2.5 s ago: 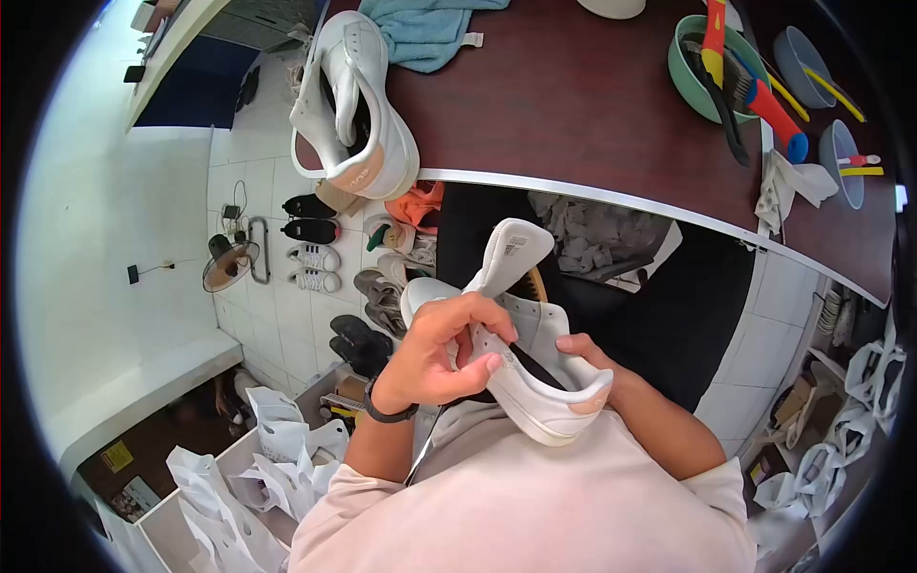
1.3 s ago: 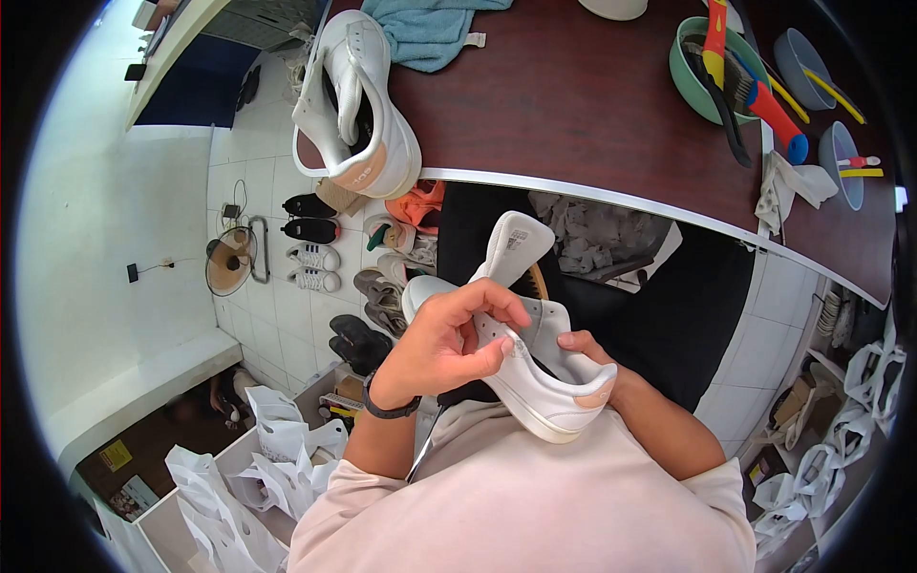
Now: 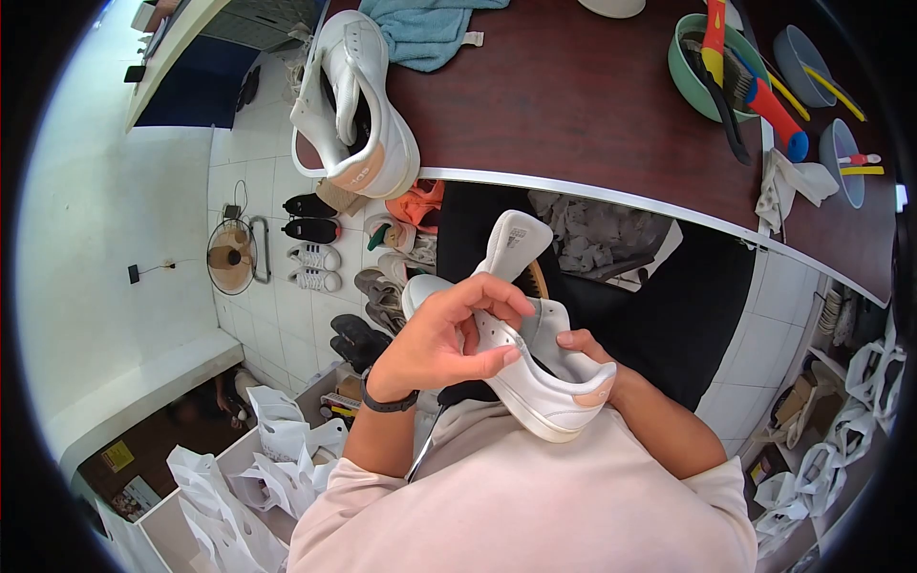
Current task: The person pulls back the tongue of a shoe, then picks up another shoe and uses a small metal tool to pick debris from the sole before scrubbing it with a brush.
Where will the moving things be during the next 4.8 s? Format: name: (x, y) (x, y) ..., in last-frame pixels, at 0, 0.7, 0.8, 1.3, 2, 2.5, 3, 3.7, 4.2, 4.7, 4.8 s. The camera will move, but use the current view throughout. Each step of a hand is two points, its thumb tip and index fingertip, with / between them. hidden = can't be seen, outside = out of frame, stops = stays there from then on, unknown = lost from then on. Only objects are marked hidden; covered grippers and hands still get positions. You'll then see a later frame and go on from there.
white sneaker with peach heel tab: (521, 347) (519, 344) (520, 345) (520, 345) (518, 349) (519, 349) (519, 343) (506, 347) (523, 136) (515, 136) (515, 136)
white sneaker with peach heel tab: (354, 110) (354, 110) (354, 110) (354, 110) (354, 110) (354, 110) (354, 110) (354, 110) (354, 110) (349, 98) (305, 100)
wooden brush with black bristles: (537, 278) (535, 280) (535, 281) (534, 282) (536, 277) (537, 277) (541, 279) (529, 238) (561, 280) stops
left hand: (512, 354)/(518, 315) (504, 370)/(512, 361) (505, 371)/(510, 362) (512, 366)/(512, 358) (515, 324)/(522, 316) (515, 322)/(523, 311) (520, 345)/(524, 309) (451, 436)/(457, 437) (473, 184)/(486, 162) (356, 138)/(336, 127) (267, 161)/(267, 143)
right hand: (558, 334)/(517, 347) (554, 341)/(515, 344) (554, 343)/(515, 341) (553, 343)/(515, 341) (557, 333)/(514, 344) (556, 332)/(515, 346) (557, 335)/(520, 349) (536, 336)/(525, 348) stops

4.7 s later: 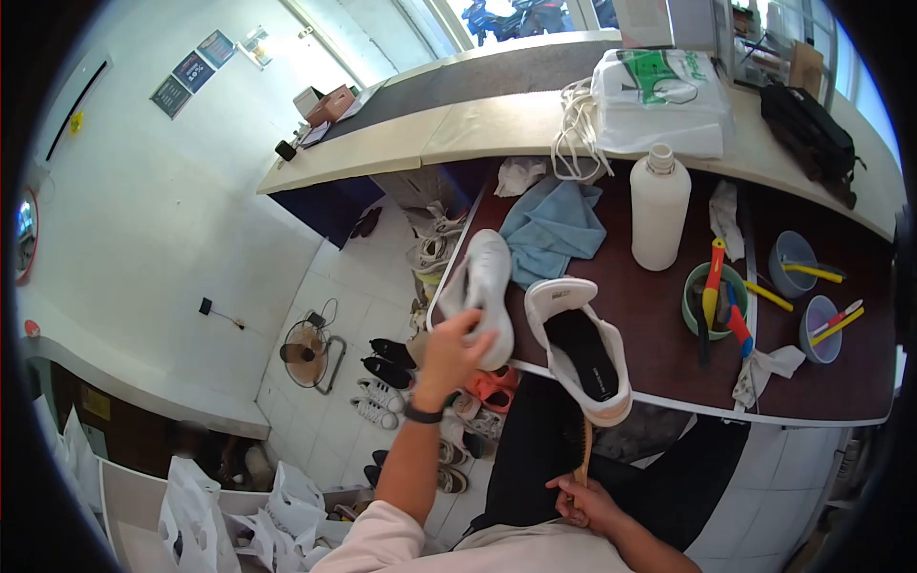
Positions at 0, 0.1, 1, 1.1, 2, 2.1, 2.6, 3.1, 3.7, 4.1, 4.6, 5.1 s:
white sneaker with peach heel tab: (480, 297) (455, 289) (634, 524) (632, 522) (634, 509) (636, 508) (636, 509) (639, 511) (637, 511) (637, 509) (639, 515) (641, 517)
left hand: (491, 333)/(479, 321) (444, 328)/(442, 316) (576, 539)/(624, 503) (578, 536)/(623, 502) (609, 532)/(618, 461) (614, 534)/(623, 462) (612, 528)/(620, 462) (609, 533)/(618, 493) (611, 528)/(608, 497) (612, 524)/(613, 492) (607, 534)/(623, 486) (608, 535)/(625, 489)
right hand: (563, 480)/(549, 486) (565, 480)/(551, 486) (557, 487)/(548, 489) (560, 486)/(549, 488) (604, 474)/(567, 474) (600, 474)/(564, 477) (613, 471)/(572, 474) (612, 486)/(579, 476) (611, 481)/(573, 476) stops

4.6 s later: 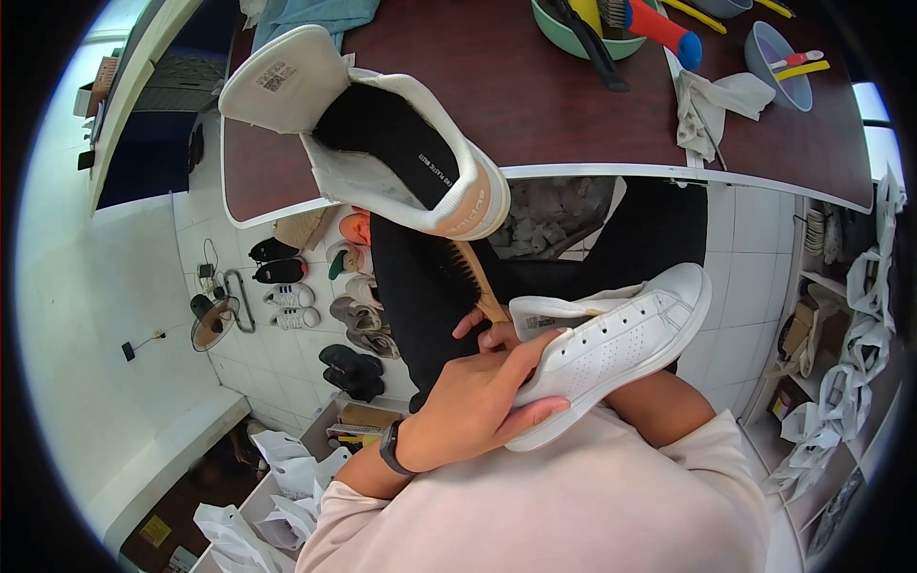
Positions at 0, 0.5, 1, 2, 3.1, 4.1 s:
white sneaker with peach heel tab: (599, 352) (603, 357) (603, 357) (602, 356) (604, 363) (509, 467)
wooden brush with black bristles: (474, 276) (476, 277) (476, 278) (476, 277) (476, 280) (449, 322)
left hand: (559, 409)/(552, 331) (562, 414)/(558, 336) (561, 412)/(557, 335) (560, 415)/(552, 335) (553, 438)/(549, 359) (410, 473)/(453, 418)
right hand: (538, 312)/(482, 327) (537, 315)/(482, 329) (531, 320)/(479, 334) (528, 324)/(477, 334) (525, 329)/(481, 338) (486, 374)/(470, 351)

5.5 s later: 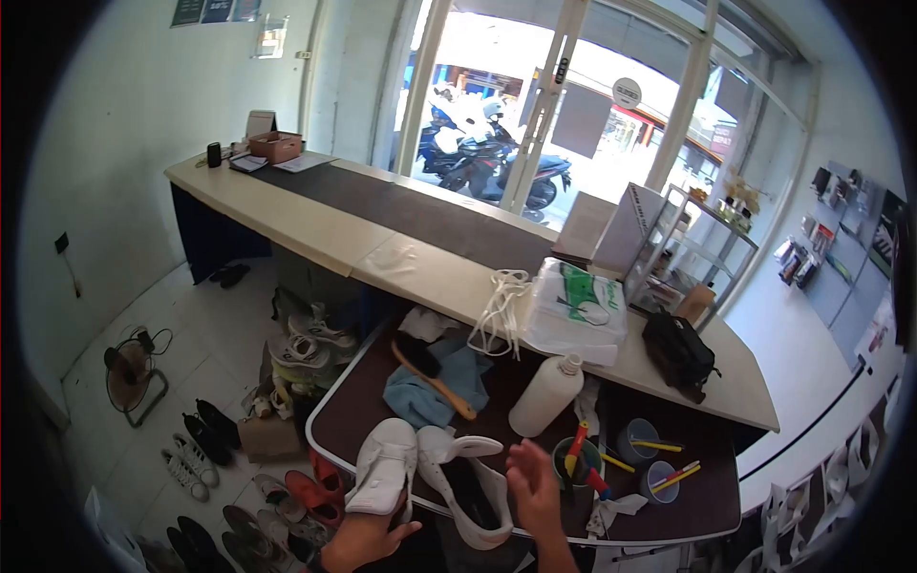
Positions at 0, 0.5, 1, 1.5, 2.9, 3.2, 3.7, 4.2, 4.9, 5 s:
white sneaker with peach heel tab: (464, 487) (447, 497) (445, 490) (475, 491) (502, 494) (458, 486) (500, 547) outside outside outside
left hand: (424, 528)/(410, 488) (423, 515)/(423, 479) (419, 497)/(412, 470) (456, 536)/(465, 510) (517, 547)/(529, 516) (470, 539)/(475, 512) outside outside outside outside
right hand: (506, 473)/(526, 441) (465, 531)/(478, 501) (491, 543)/(501, 528) (622, 572)/(629, 542) (556, 553)/(555, 528) outside outside/(541, 529) outside/(489, 567) outside/(574, 570) (589, 560)/(594, 549)

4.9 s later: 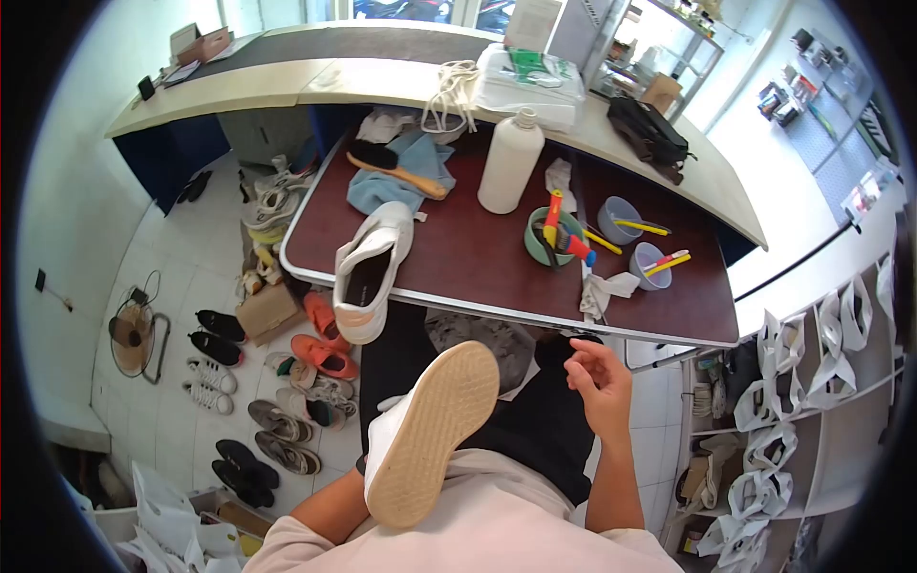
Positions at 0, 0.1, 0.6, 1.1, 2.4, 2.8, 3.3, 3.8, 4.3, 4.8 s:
white sneaker with peach heel tab: (427, 433) (432, 431) hidden hidden (452, 461) (451, 452) (448, 452) stops
thin metal pick tool: (598, 305) (598, 305) (602, 304) (607, 302) (492, 360) (522, 380) (508, 398) (501, 397) stops
right hand: (571, 364)/(573, 345) (589, 340)/(592, 327) (598, 306)/(603, 305) (605, 300)/(612, 297) (501, 369)/(490, 353) (524, 381)/(518, 373) (503, 400)/(499, 394) (499, 399)/(495, 390) stops

